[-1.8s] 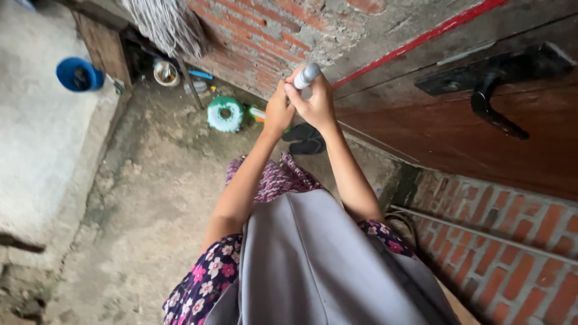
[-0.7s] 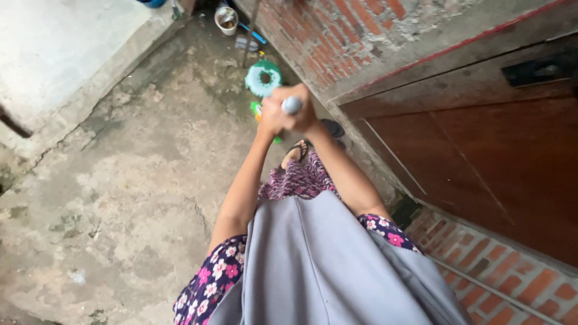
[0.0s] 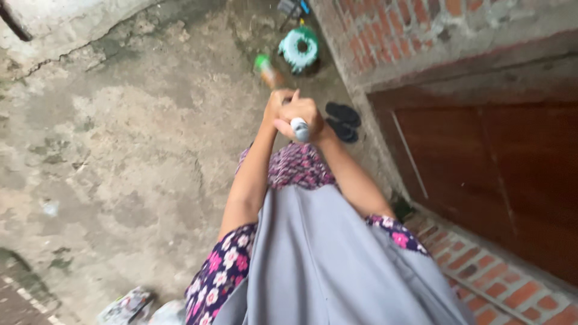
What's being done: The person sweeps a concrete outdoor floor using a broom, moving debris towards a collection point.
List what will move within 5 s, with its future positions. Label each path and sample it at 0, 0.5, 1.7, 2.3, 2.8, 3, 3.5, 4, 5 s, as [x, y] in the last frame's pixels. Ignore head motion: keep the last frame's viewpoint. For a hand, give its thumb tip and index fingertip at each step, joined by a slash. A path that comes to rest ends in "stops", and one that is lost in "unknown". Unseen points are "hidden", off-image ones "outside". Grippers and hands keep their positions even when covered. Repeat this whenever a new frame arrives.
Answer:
broom with grey handle and green-orange head: [294, 122] [272, 82] outside outside outside outside outside outside outside
left hand: [300, 96]/[297, 98] [289, 68]/[279, 78] outside outside outside outside outside outside outside
right hand: [280, 115]/[294, 120] [275, 93]/[283, 100] outside outside outside outside outside unknown

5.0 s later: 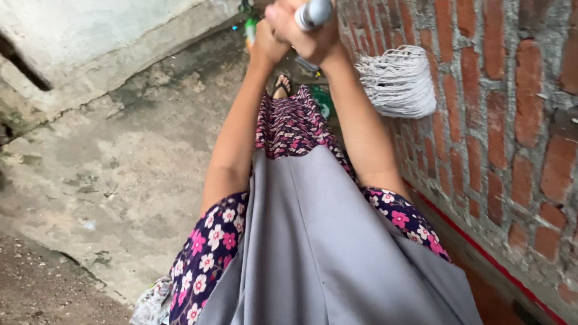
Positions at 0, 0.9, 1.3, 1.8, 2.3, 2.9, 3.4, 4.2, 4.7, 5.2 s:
broom with grey handle and green-orange head: [305, 18] [265, 46] [248, 73] [200, 101] [200, 97] [229, 89] [224, 100] [227, 93] [227, 80] [260, 57]
left hand: [295, 29]/[292, 25] [282, 31]/[278, 37] [252, 58]/[248, 60] [212, 74]/[208, 76] [214, 74]/[208, 75] [234, 67]/[226, 68] [239, 75]/[230, 75] [241, 66]/[239, 75] [244, 51]/[244, 61] [269, 28]/[271, 41]
right hand: [278, 11]/[293, 33] [281, 40]/[287, 55] [191, 91]/[224, 96] [125, 142]/[163, 144] [120, 148]/[154, 151] [149, 131]/[177, 136] [164, 122]/[191, 126] [228, 103]/[253, 109] [217, 109]/[243, 112] [275, 79]/[299, 90]

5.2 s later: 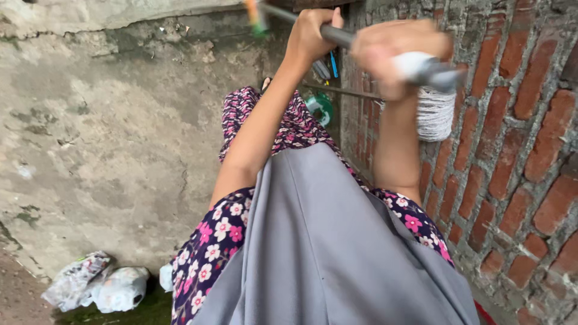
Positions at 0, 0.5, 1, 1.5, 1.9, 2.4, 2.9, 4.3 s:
broom with grey handle and green-orange head: [334, 35] [345, 70] [309, 117] [318, 142] [334, 144] [353, 141] [360, 158] [340, 258]
left hand: [337, 15]/[331, 28] [341, 50]/[335, 57] [310, 91]/[307, 99] [328, 116]/[322, 119] [341, 119]/[334, 123] [354, 122]/[349, 123] [358, 131]/[351, 133] [344, 227]/[340, 225]
right hand: [375, 51]/[383, 71] [394, 83]/[395, 103] [337, 141]/[339, 146] [320, 179]/[332, 182] [334, 183]/[349, 185] [368, 189]/[381, 189] [393, 198]/[394, 202] [345, 302]/[355, 299]

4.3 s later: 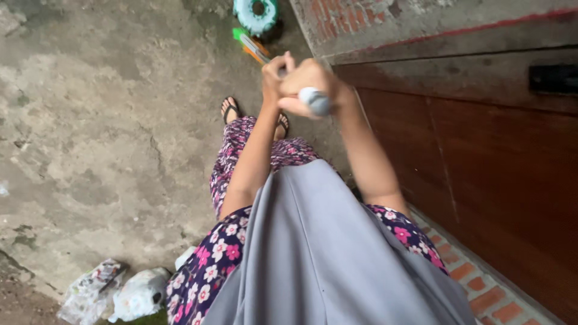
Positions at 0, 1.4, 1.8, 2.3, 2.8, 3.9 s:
broom with grey handle and green-orange head: [283, 74] [275, 173] [275, 183] [298, 167] [290, 114] outside
left hand: [290, 52]/[289, 60] [279, 149]/[277, 151] [286, 150]/[285, 151] [295, 137]/[291, 142] [289, 98]/[284, 102] outside
right hand: [287, 101]/[306, 95] [290, 199]/[300, 200] [279, 237]/[292, 234] [330, 200]/[336, 203] [318, 126]/[332, 133] outside

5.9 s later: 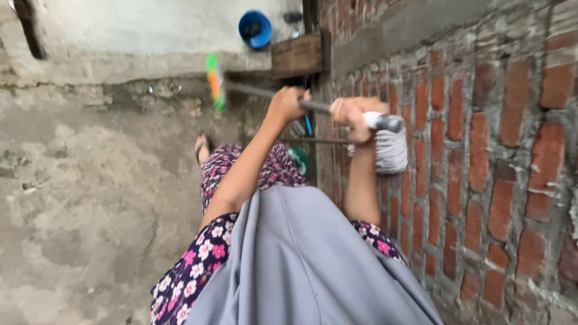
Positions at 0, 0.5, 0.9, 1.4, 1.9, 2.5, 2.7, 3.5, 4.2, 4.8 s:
broom with grey handle and green-orange head: [309, 106] [243, 108] [231, 91] [239, 108] [285, 155] [278, 168] [285, 177] [311, 159] [211, 218] [239, 265]
left hand: [308, 97]/[301, 103] [253, 100]/[249, 106] [256, 86]/[251, 93] [253, 102]/[245, 111] [290, 162]/[285, 160] [283, 168]/[279, 166] [286, 179]/[281, 176] [305, 165]/[313, 163] [203, 214]/[208, 212] [227, 252]/[235, 254]
right hand: [343, 111]/[344, 126] [257, 105]/[264, 119] [206, 110]/[224, 116] [253, 100]/[255, 127] [307, 131]/[299, 155] [302, 169]/[290, 182] [306, 166]/[300, 189] [330, 137]/[325, 153] [221, 254]/[198, 248] [249, 283]/[226, 283]

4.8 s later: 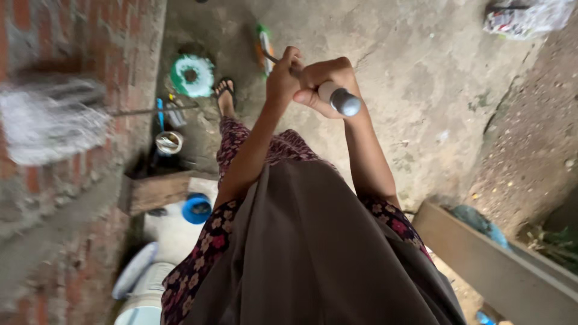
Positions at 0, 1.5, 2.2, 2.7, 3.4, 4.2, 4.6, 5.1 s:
broom with grey handle and green-orange head: [295, 72] outside outside outside outside outside outside outside
left hand: [302, 68]/[296, 60] outside outside outside outside outside outside outside
right hand: [293, 98]/[316, 95] outside outside outside outside outside outside outside

